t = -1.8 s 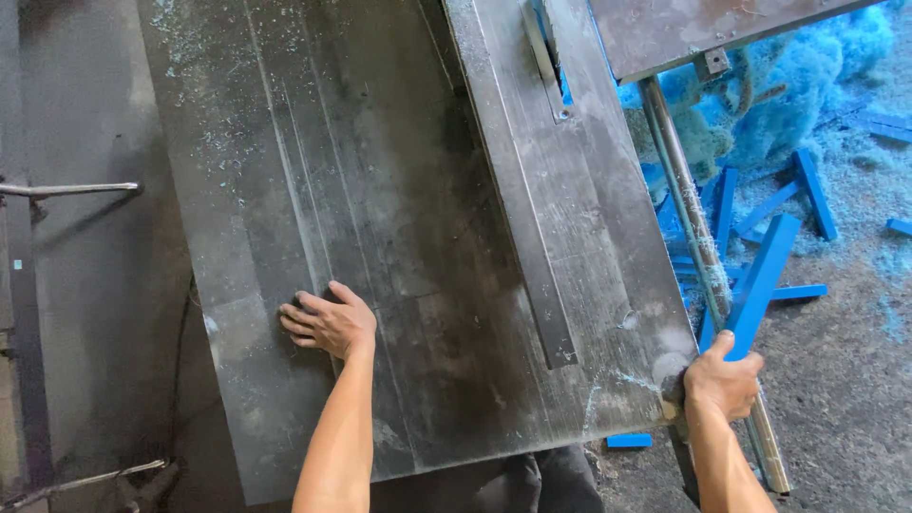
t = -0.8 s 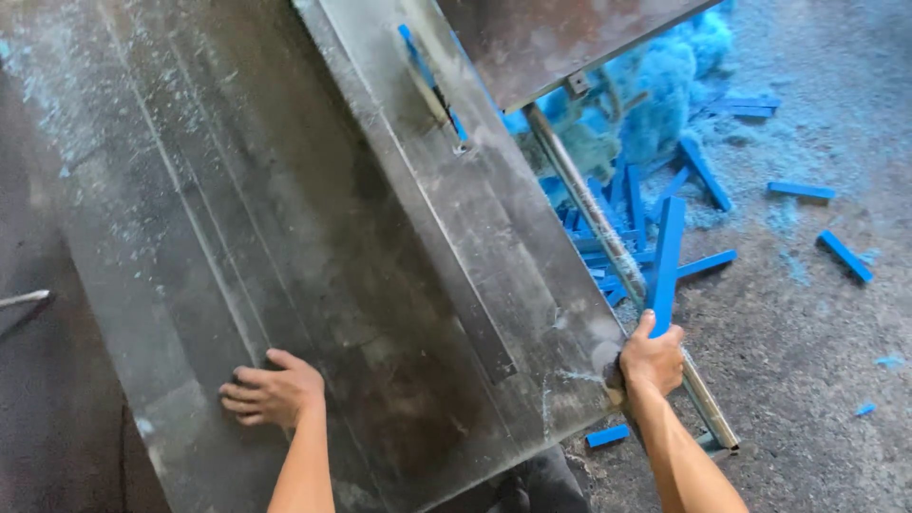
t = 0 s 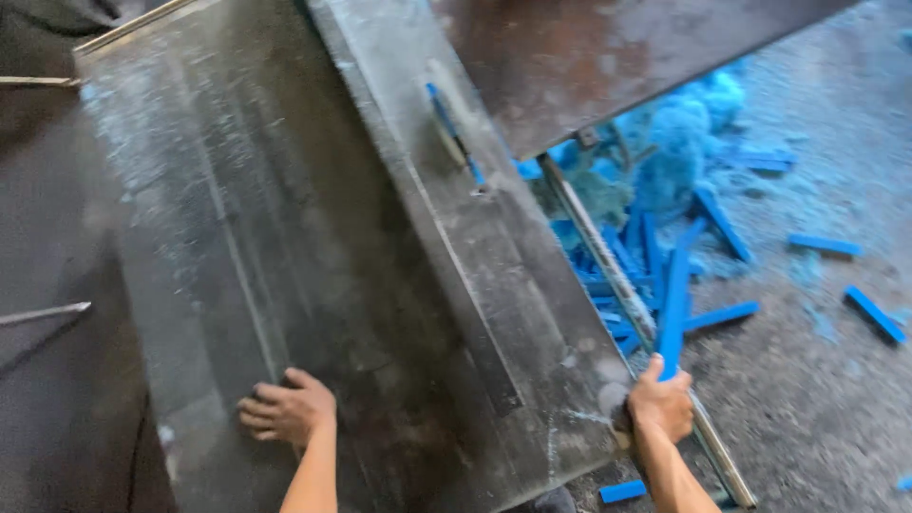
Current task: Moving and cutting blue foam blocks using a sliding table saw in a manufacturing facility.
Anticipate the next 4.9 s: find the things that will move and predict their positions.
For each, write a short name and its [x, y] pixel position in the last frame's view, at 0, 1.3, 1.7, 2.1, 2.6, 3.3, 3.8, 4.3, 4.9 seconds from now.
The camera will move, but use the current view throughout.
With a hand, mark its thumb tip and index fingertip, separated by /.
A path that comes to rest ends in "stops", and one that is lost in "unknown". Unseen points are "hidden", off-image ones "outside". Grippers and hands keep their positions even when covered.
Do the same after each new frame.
short blue foam strip: [674, 309] [660, 306] [647, 293] [580, 95] [454, 121] stops
left hand: [290, 373]/[260, 391] [288, 360]/[254, 375] [289, 363]/[255, 378] [301, 375]/[268, 389] [306, 385]/[272, 400] [269, 404]/[244, 425] [285, 393]/[263, 412] [286, 374]/[258, 390] [290, 373]/[257, 387]
right hand: [654, 355]/[673, 377] [660, 345]/[680, 368] [659, 334]/[681, 350] [650, 139]/[683, 121] [650, 327]/[658, 320] [656, 362]/[647, 363] [668, 379]/[658, 380] [682, 356]/[683, 372] [673, 362]/[672, 373]

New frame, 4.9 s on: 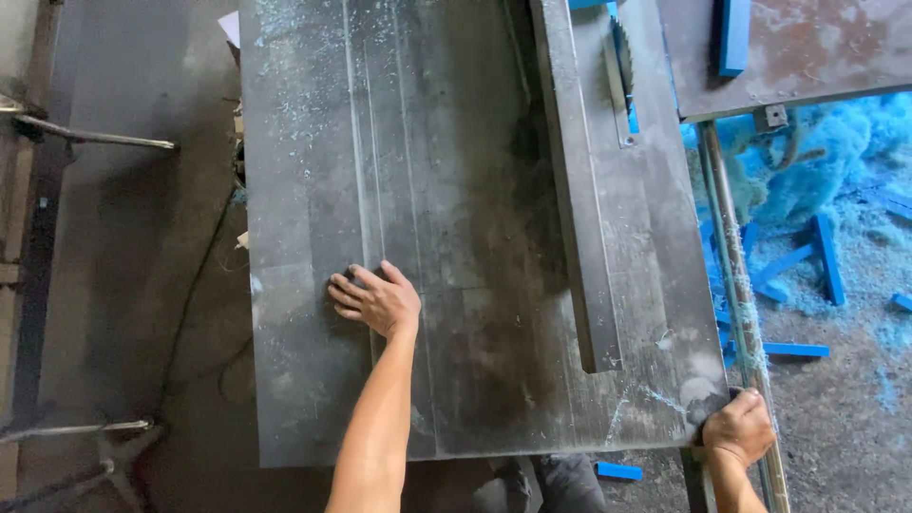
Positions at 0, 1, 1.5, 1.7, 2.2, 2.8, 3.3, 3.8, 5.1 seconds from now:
left hand: [384, 264]/[350, 266] [381, 286]/[350, 292] [389, 288]/[355, 294] [379, 288]/[346, 293] [381, 280]/[347, 284] [380, 280]/[349, 283] [381, 283]/[350, 286] [382, 285]/[352, 289] [383, 291]/[354, 296]
right hand: [752, 389]/[739, 398] [753, 377]/[746, 390] [744, 362]/[736, 371] [770, 392]/[762, 403] [743, 410]/[730, 414] [741, 406]/[731, 411] [745, 408]/[732, 410] [755, 399]/[743, 402] [760, 397]/[742, 396]

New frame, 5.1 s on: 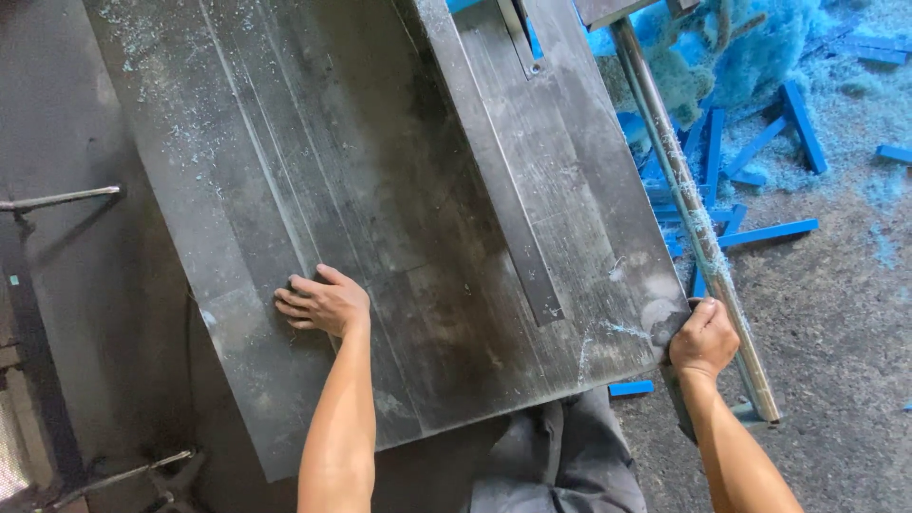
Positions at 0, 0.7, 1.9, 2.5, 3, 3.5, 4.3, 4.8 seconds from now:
wide blue foam board: [462, 4] [462, 4] [462, 4] [488, 5] outside outside outside outside
left hand: [321, 267]/[293, 278] [322, 269]/[295, 277] [326, 269]/[295, 275] [333, 272]/[303, 276] [341, 267]/[309, 272] [340, 264]/[308, 268] [341, 266]/[308, 268] [374, 203]/[338, 185]
right hand: [709, 298]/[695, 299] [697, 319]/[684, 320] [650, 278]/[652, 265] [497, 76]/[491, 70] [497, 75]/[491, 60] [499, 88]/[490, 64] [513, 105]/[504, 76] [514, 112]/[504, 83]

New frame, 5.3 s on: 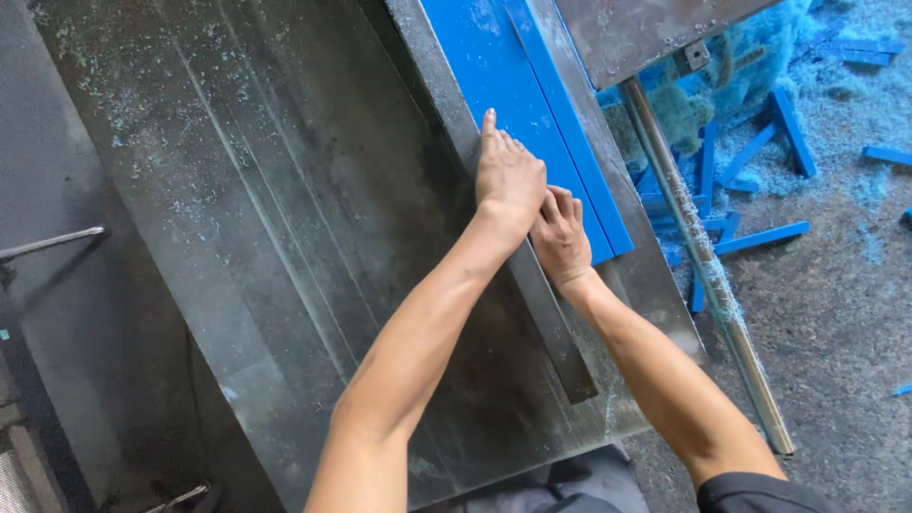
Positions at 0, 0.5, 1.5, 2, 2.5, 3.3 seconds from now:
wide blue foam board: [510, 117] [521, 149] [532, 197] [549, 302] [573, 282] [333, 396]
long blue foam strip: [571, 124] [571, 124] [594, 198] [600, 169] hidden hidden
left hand: [530, 163]/[516, 142] [542, 226]/[524, 147] [564, 300]/[554, 240] [593, 403]/[573, 351] [611, 438]/[594, 410] outside/[341, 510]
right hand: [533, 219]/[531, 202] [547, 263]/[537, 236] [591, 333]/[588, 315] [655, 296]/[671, 280] [767, 155]/[772, 159] [353, 442]/[374, 430]

